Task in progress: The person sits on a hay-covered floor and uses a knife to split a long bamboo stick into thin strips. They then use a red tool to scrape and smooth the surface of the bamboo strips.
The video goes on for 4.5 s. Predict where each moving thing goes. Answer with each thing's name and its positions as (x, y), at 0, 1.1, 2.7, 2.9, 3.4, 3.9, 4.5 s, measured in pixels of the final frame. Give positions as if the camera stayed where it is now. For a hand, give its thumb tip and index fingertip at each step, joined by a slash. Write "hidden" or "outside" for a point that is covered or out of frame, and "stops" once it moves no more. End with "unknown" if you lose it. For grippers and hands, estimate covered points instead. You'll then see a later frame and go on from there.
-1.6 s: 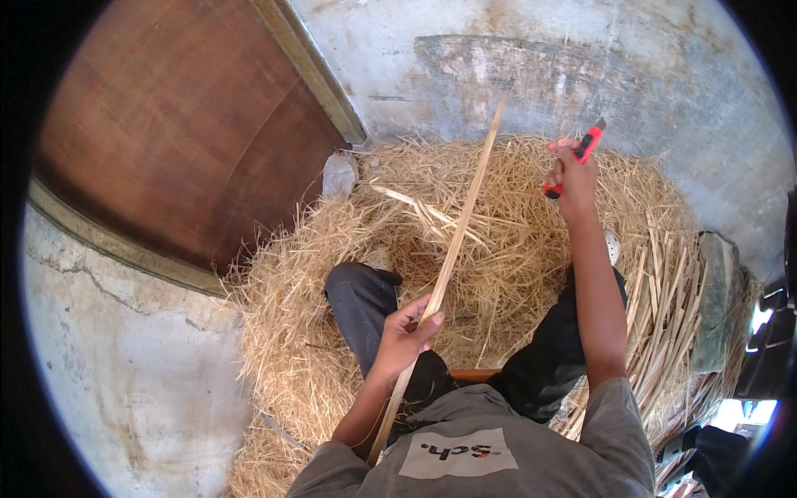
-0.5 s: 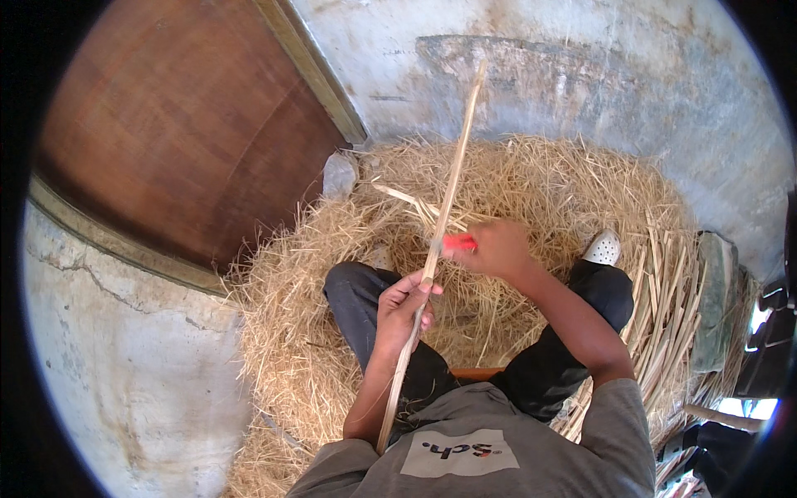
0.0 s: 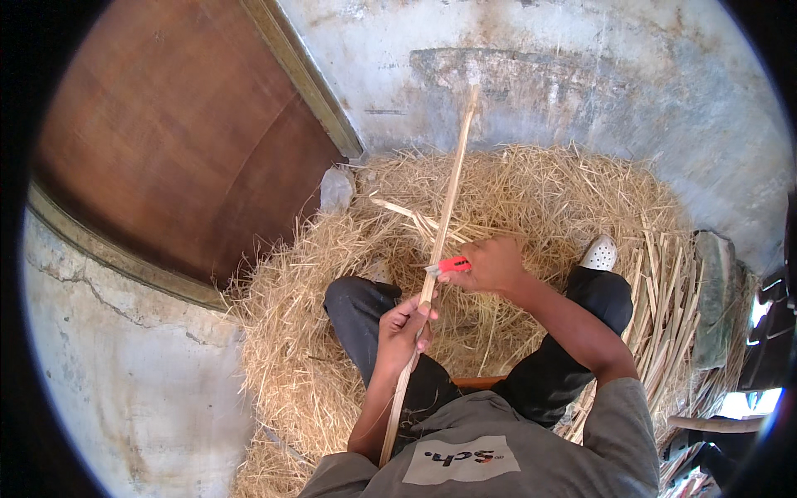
long bamboo strip: (430, 280) (430, 266) (468, 294) (441, 276) (444, 276) (442, 273) (464, 273)
red utility knife: (462, 263) (475, 251) hidden (665, 171) (523, 258) (486, 237) (525, 161)
left hand: (425, 306)/(433, 293) (422, 286)/(437, 272) (447, 346)/(460, 334) (426, 328)/(438, 311) (431, 324)/(444, 306) (430, 325)/(442, 309) (442, 335)/(454, 320)
right hand: (443, 272)/(476, 255) (453, 271)/(487, 253) (579, 130)/(587, 157) (657, 139)/(638, 152) (501, 268)/(521, 254) (461, 258)/(501, 237) (499, 170)/(531, 169)

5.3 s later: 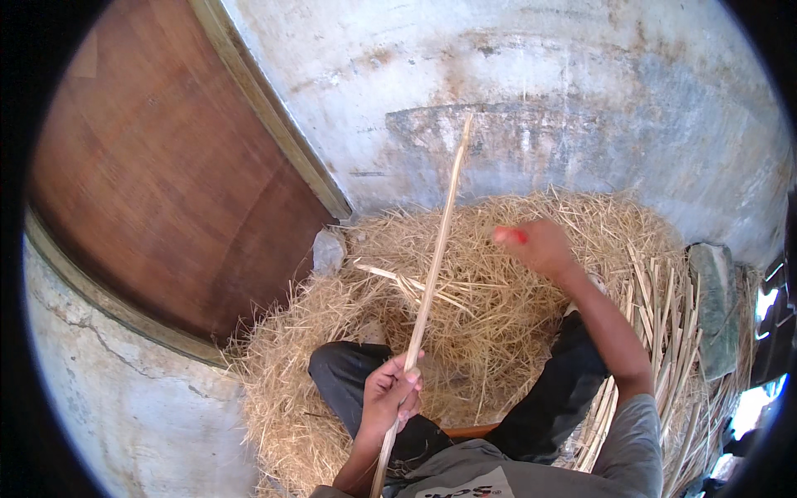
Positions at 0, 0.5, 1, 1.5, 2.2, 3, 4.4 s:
long bamboo strip: (423, 311) (427, 317) (438, 333) (475, 359) (417, 329) (425, 331) (454, 353)
red utility knife: (521, 237) (464, 296) (483, 265) (559, 201) (474, 285) (462, 301) (527, 202)
left hand: (410, 372)/(420, 352) (415, 378)/(424, 358) (422, 399)/(432, 381) (442, 437)/(450, 418) (411, 367)/(418, 347) (417, 369)/(421, 346) (435, 407)/(447, 389)
right hand: (493, 241)/(523, 249) (442, 309)/(477, 291) (460, 272)/(494, 265) (538, 191)/(556, 216) (449, 300)/(480, 288) (440, 326)/(475, 300) (519, 187)/(539, 201)

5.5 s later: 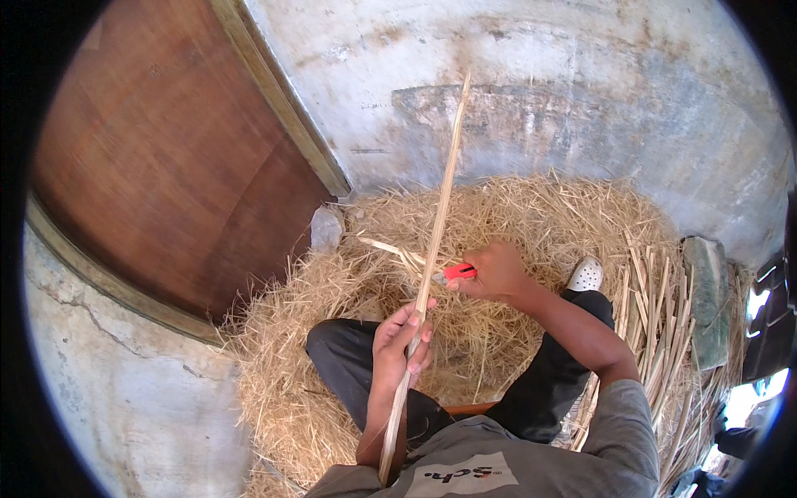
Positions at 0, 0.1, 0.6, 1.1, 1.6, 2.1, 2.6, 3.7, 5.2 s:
long bamboo strip: (426, 283) (424, 282) (440, 284) (437, 290) (446, 299) (490, 326) (437, 291) (450, 307) (440, 303)
red utility knife: (467, 270) (466, 269) (477, 255) (472, 261) (492, 206) (571, 179) (468, 280) (504, 191) (490, 213)
left hand: (416, 315)/(432, 300) (416, 313)/(429, 296) (436, 317)/(444, 298) (433, 323)/(440, 306) (439, 338)/(448, 321) (465, 389)/(473, 372) (429, 337)/(438, 319) (440, 360)/(446, 343) (436, 348)/(436, 326)
right hand: (446, 290)/(478, 271) (443, 286)/(476, 273) (454, 278)/(486, 259) (449, 274)/(483, 258) (470, 212)/(499, 209) (556, 162)/(567, 192) (446, 302)/(478, 280) (483, 194)/(507, 192) (462, 210)/(496, 234)

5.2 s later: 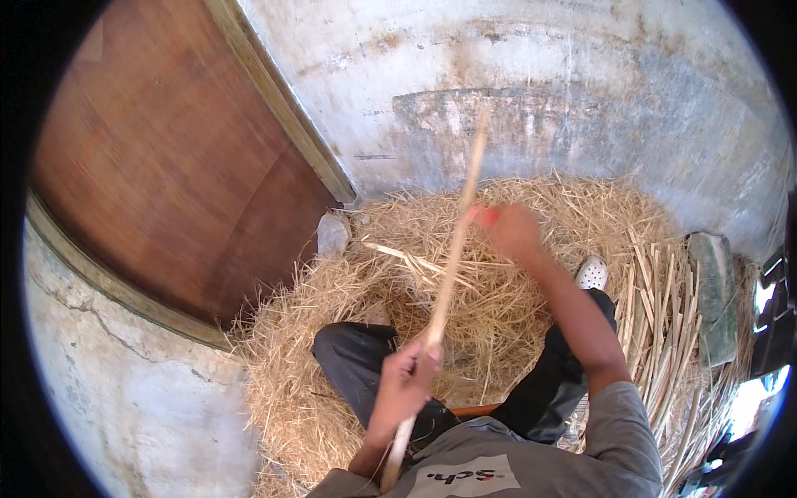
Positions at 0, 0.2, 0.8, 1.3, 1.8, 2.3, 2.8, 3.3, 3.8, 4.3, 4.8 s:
long bamboo strip: (442, 305) (445, 309) (440, 309) (484, 318) (445, 299) (436, 298) (457, 311) (451, 315) (505, 330) (443, 292) (447, 300)
red utility knife: (492, 215) (497, 212) (482, 228) (555, 167) (489, 262) (472, 257) (512, 190) (505, 204) (581, 176) (477, 272) (488, 227)
left hand: (439, 349)/(439, 327) (437, 353)/(440, 332) (431, 351)/(434, 329) (454, 387)/(463, 370) (430, 351)/(443, 330) (426, 345)/(437, 327) (439, 371)/(450, 354) (439, 374)/(446, 354) (459, 418)/(469, 398) (435, 342)/(438, 320) (434, 360)/(436, 334)
right hand: (464, 213)/(498, 236) (469, 222)/(500, 235) (459, 235)/(491, 227) (535, 163)/(552, 179) (466, 277)/(496, 268) (452, 281)/(486, 255) (491, 195)/(521, 206) (486, 207)/(515, 210) (573, 162)/(586, 187) (459, 280)/(489, 264) (464, 245)/(495, 233)

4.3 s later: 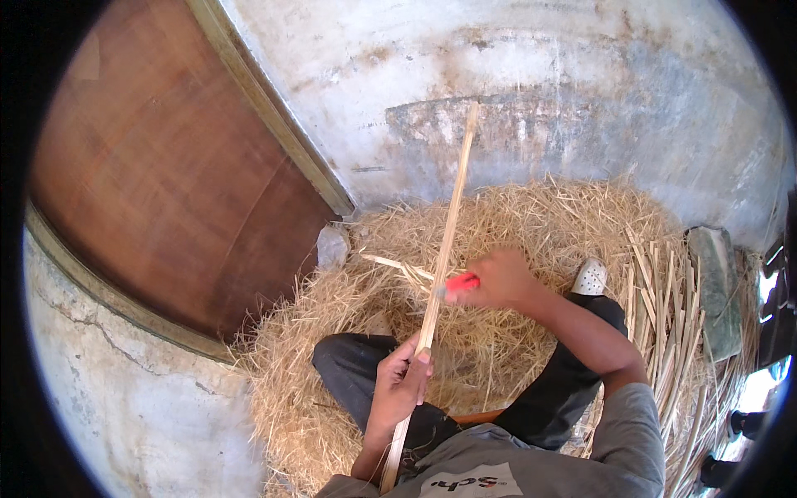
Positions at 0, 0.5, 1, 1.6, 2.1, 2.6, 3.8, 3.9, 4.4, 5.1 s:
long bamboo strip: (433, 303) (438, 310) (466, 327) (451, 316) (425, 302) (422, 312) (458, 308) (460, 292) (425, 280) (421, 294)
red utility knife: (468, 281) (478, 237) (530, 177) (499, 210) (466, 244) (458, 261) (602, 220) (589, 223) (458, 255) (453, 266)
left hand: (427, 352)/(430, 330) (427, 369)/(429, 343) (445, 396)/(451, 373) (425, 392)/(436, 375) (419, 357)/(431, 337) (424, 356)/(426, 337) (430, 412)/(441, 397) (441, 360)/(453, 345) (414, 327)/(427, 309) (416, 343)/(427, 328)
right hand: (450, 290)/(480, 272) (454, 256)/(485, 242) (511, 175)/(533, 186) (552, 169)/(561, 190) (443, 252)/(476, 248) (437, 284)/(469, 261) (557, 181)/(572, 198) (551, 174)/(563, 190) (436, 270)/(472, 254) (433, 278)/(468, 262)

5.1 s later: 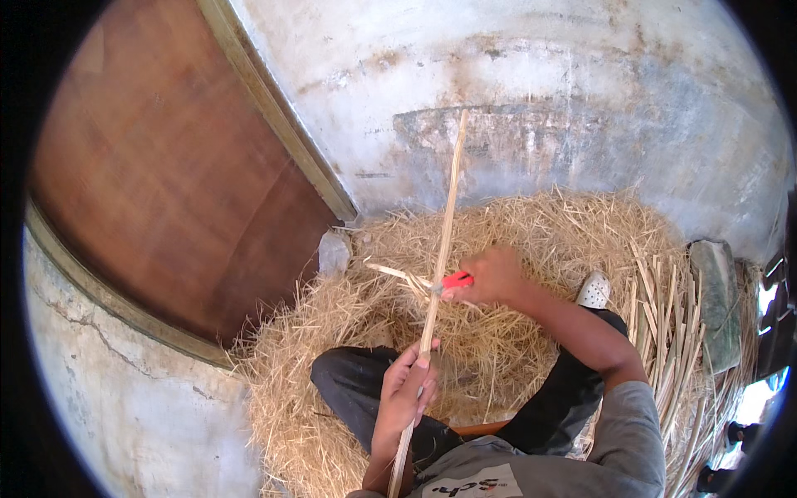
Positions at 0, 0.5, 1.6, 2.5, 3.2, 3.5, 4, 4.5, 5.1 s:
long bamboo strip: (432, 309) (447, 327) (451, 333) (448, 335) (439, 316) (435, 297) (437, 310) (448, 320) (471, 334)
red utility knife: (463, 279) (490, 228) (498, 238) (497, 206) (486, 242) (479, 261) (476, 246) (491, 216) (529, 195)
left hand: (426, 359)/(437, 343) (437, 381)/(447, 366) (437, 389)/(448, 375) (437, 397)/(446, 382) (428, 384)/(434, 370) (433, 341)/(436, 322) (437, 368)/(437, 343) (443, 390)/(442, 365) (457, 415)/(461, 391)
right hand: (443, 292)/(478, 275) (469, 233)/(494, 245) (471, 248)/(495, 253) (475, 216)/(502, 217) (571, 185)/(584, 206) (462, 274)/(490, 260) (452, 264)/(482, 254) (470, 226)/(497, 219) (516, 192)/(537, 195)

